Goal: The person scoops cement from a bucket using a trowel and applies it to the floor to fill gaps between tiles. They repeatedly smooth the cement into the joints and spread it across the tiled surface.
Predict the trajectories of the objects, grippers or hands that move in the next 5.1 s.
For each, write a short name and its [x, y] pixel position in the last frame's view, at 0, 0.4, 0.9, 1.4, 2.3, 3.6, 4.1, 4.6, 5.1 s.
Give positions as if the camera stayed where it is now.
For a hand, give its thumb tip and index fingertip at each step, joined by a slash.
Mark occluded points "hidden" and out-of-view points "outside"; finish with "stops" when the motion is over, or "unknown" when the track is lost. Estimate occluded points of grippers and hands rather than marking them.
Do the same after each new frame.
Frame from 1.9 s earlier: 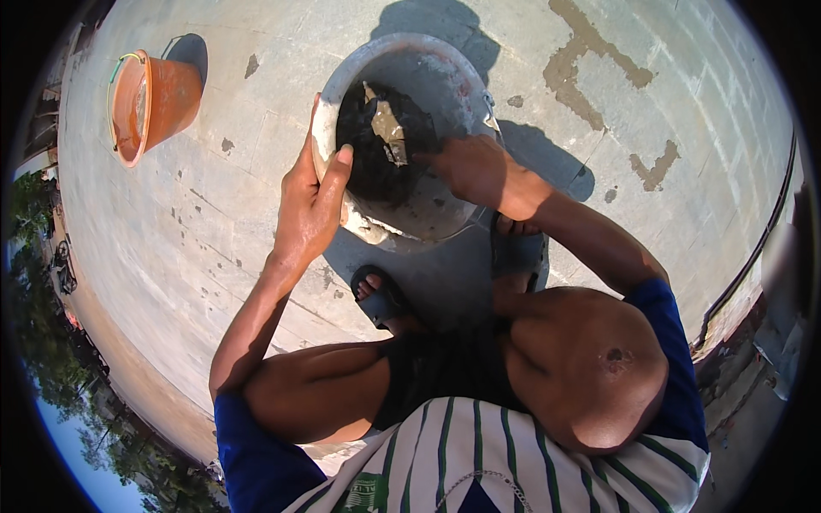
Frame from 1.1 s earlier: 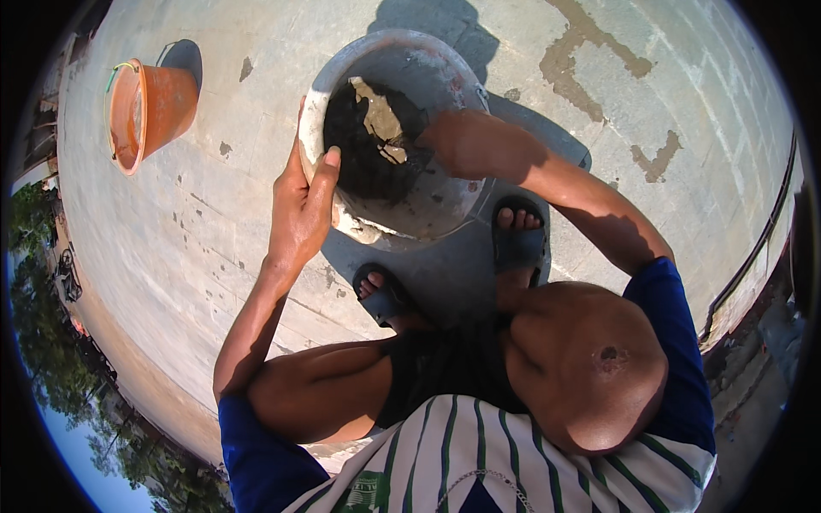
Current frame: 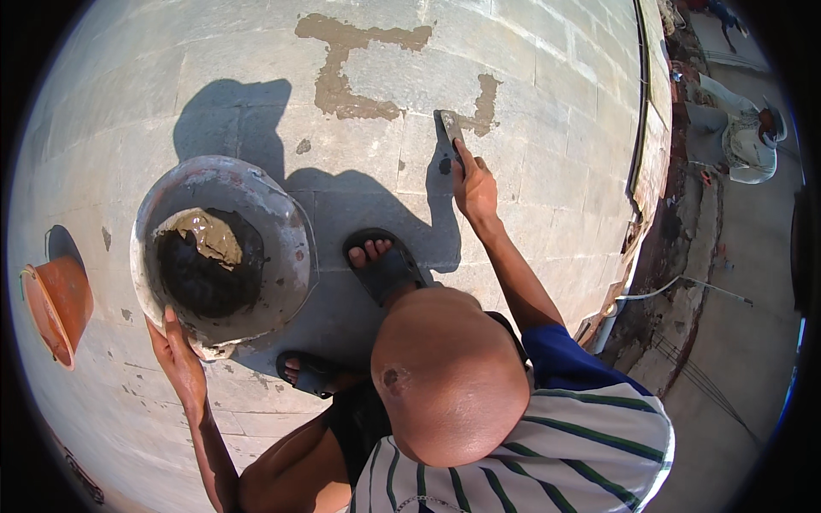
green-handled trowel: [455, 139] [475, 138] [429, 128] [437, 138] [430, 145] [422, 148] [425, 150] [419, 136] [443, 143]
right hand: [458, 164]/[462, 141] [480, 155]/[483, 144] [423, 131]/[429, 145] [434, 169]/[441, 146] [424, 147]/[427, 132] [430, 173]/[432, 147] [418, 175]/[423, 168] [421, 164]/[426, 141] [430, 160]/[447, 149]

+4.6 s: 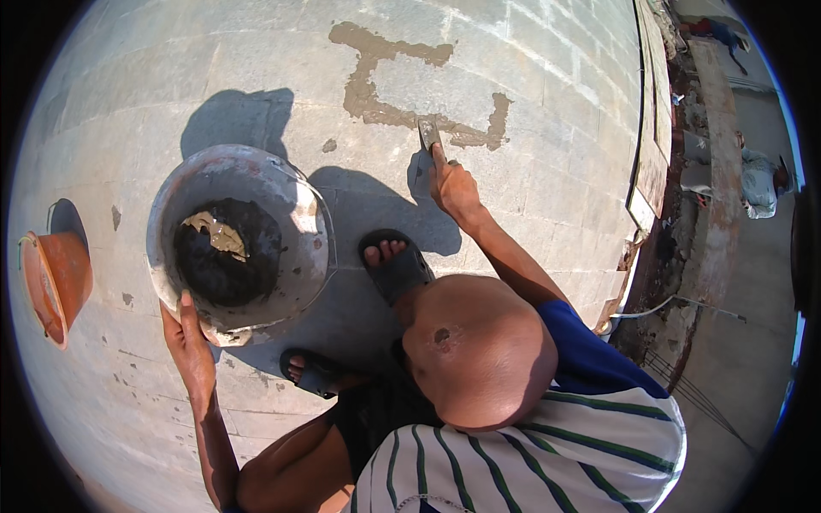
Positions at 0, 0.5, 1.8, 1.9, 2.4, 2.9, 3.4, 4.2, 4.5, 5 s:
green-handled trowel: [434, 144] [455, 153] [481, 140] [473, 137] [437, 126] [455, 158] [459, 153] [433, 146] [433, 182] [281, 241]
left hand: [185, 296]/[174, 278] [184, 297]/[173, 280] [184, 294]/[172, 275] [185, 294]/[172, 275] [185, 296]/[172, 280] [181, 294]/[168, 279] [185, 295]/[174, 284] [185, 294]/[169, 276] [186, 294]/[168, 279] [205, 282]/[199, 264]
right hand: [434, 171]/[440, 149] [442, 167]/[458, 158] [491, 155]/[486, 132] [485, 152]/[479, 128] [448, 146]/[443, 120] [466, 181]/[460, 157] [485, 173]/[463, 158] [439, 180]/[437, 151] [440, 219]/[435, 190] [326, 241]/[294, 235]

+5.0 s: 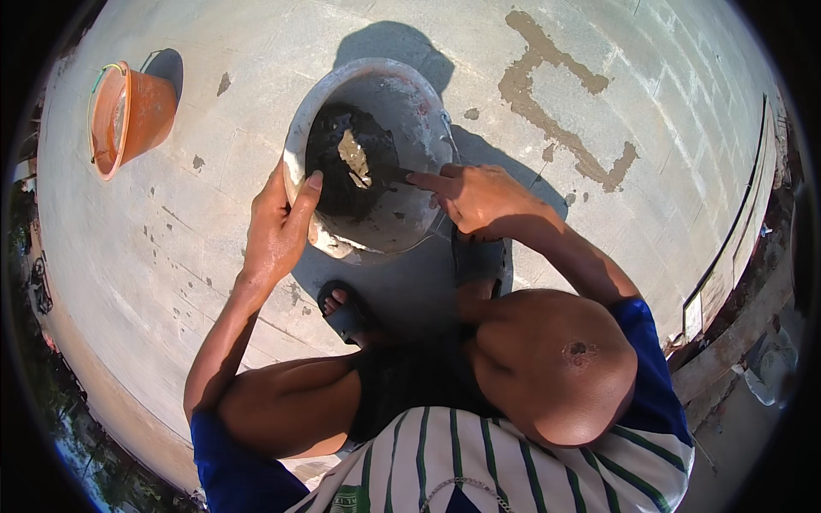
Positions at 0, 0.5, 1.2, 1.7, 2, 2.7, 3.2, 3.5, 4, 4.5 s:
green-handled trowel: [403, 176] [436, 200] [565, 169] [568, 150] [543, 182] [580, 150] [562, 170] [562, 135] [554, 196] [566, 202]
left hand: [317, 174]/[313, 157] [317, 179]/[311, 150] [289, 176]/[278, 156] [296, 181]/[281, 157] [286, 181]/[270, 159] stops
right hand: [446, 196]/[418, 176] [462, 207]/[435, 192] [572, 207]/[570, 180] [564, 169]/[569, 159] [536, 215]/[546, 194] [584, 171]/[581, 161] [570, 194]/[566, 173] [571, 157]/[564, 136] [561, 222]/[557, 197] [582, 233]/[568, 205]

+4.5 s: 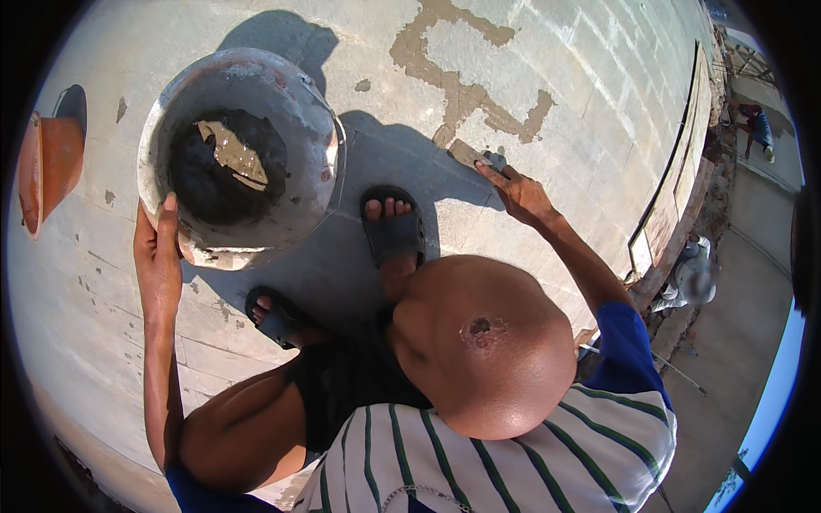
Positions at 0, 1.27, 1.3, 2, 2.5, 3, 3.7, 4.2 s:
grey cement bucket: [240, 158] [236, 163] [236, 163] [238, 166] [201, 199] [218, 167] hidden hidden
green-handled trowel: [477, 160] [474, 144] [469, 144] [439, 185] [302, 201] [317, 108] hidden hidden
left hand: [167, 199]/[161, 179] [174, 197]/[170, 176] [175, 197]/[172, 176] [186, 191]/[180, 168] [216, 188]/[179, 135] [197, 154]/[166, 125] [171, 237]/[146, 208] [147, 266]/[129, 233]
right hand: [500, 189]/[480, 163] [473, 184]/[472, 148] [473, 179]/[473, 142] [453, 214]/[439, 181] [328, 201]/[288, 200] [285, 123]/[267, 135] [198, 362]/[201, 343] [189, 352]/[193, 334]

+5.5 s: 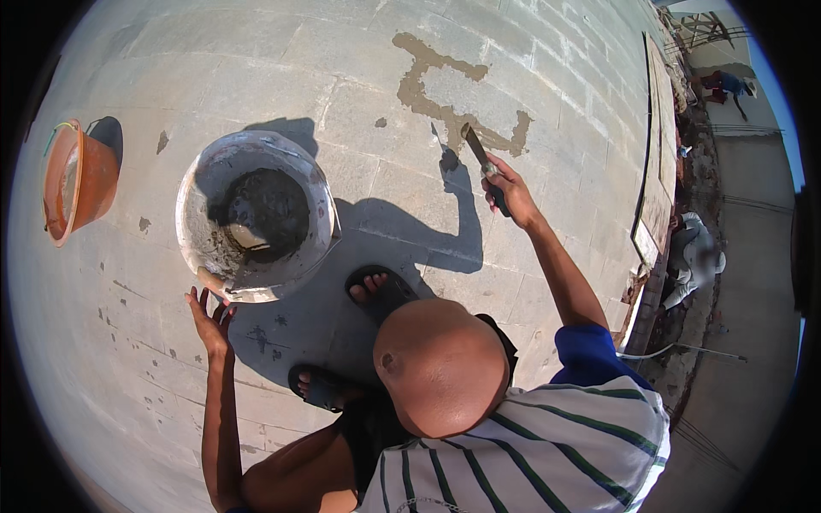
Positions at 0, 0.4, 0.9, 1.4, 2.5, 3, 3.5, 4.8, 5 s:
grey cement bucket: [255, 215] [255, 215] [255, 215] [255, 215] [255, 215] [255, 215] [249, 223] [276, 187] [282, 181]
green-handled trowel: [484, 162] [452, 198] [446, 200] [448, 198] [448, 212] [246, 227] [261, 247] [300, 196] [307, 187]
left hand: [185, 295]/[195, 288] [174, 308]/[179, 299] [180, 304]/[182, 295] [177, 306]/[178, 298] [175, 303]/[177, 293] [182, 288]/[181, 268] [196, 285]/[181, 265] [209, 210]/[204, 186] [219, 188]/[213, 164]
right hand: [490, 176]/[484, 154] [461, 228]/[460, 203] [448, 230]/[453, 206] [448, 228]/[455, 203] [448, 240]/[452, 215] [281, 245]/[267, 235] [277, 252]/[268, 256] [281, 224]/[286, 219] [296, 207]/[289, 202]

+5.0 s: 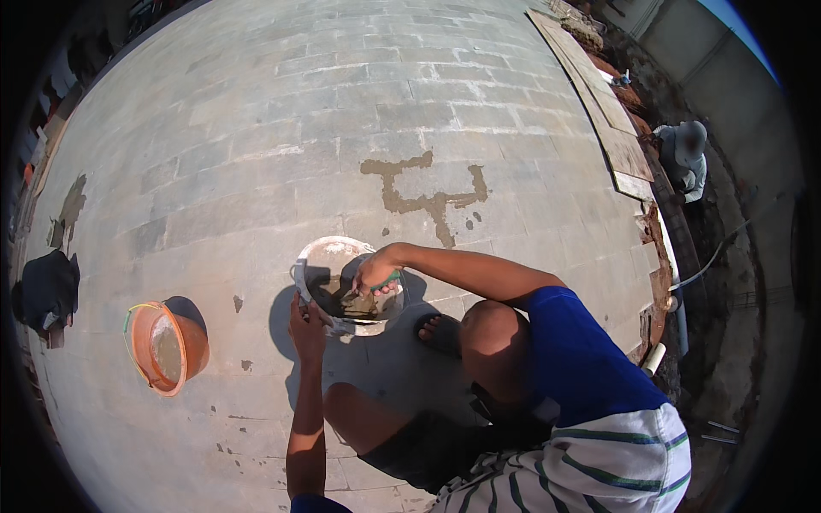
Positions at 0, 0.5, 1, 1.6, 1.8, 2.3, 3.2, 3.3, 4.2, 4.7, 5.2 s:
grey cement bucket: [349, 286] [344, 294] [325, 329] [323, 297] [336, 271] [339, 278] [337, 281] [336, 282] [336, 293] [338, 292] [339, 308]
green-handled trowel: [364, 285] [435, 168] [402, 143] [424, 141] [390, 187] [360, 291] [401, 140] [404, 128] [383, 108] [388, 132] [382, 114]
left hand: [310, 305]/[297, 294] [305, 318]/[293, 312] [289, 361]/[282, 364] [260, 305]/[264, 309] [279, 261]/[283, 268] [286, 264]/[288, 268] [276, 286]/[279, 288] [277, 290]/[279, 291] [274, 312]/[276, 312] [279, 311]/[281, 311] [279, 337]/[282, 336]
right hand: [363, 298]/[357, 299] [440, 166]/[427, 162] [402, 161]/[404, 146] [432, 144]/[425, 144] [399, 185]/[384, 191] [371, 281]/[361, 294] [404, 142]/[399, 138] [405, 132]/[402, 128] [388, 112]/[388, 111] [395, 137]/[396, 135] [390, 119]/[390, 120]

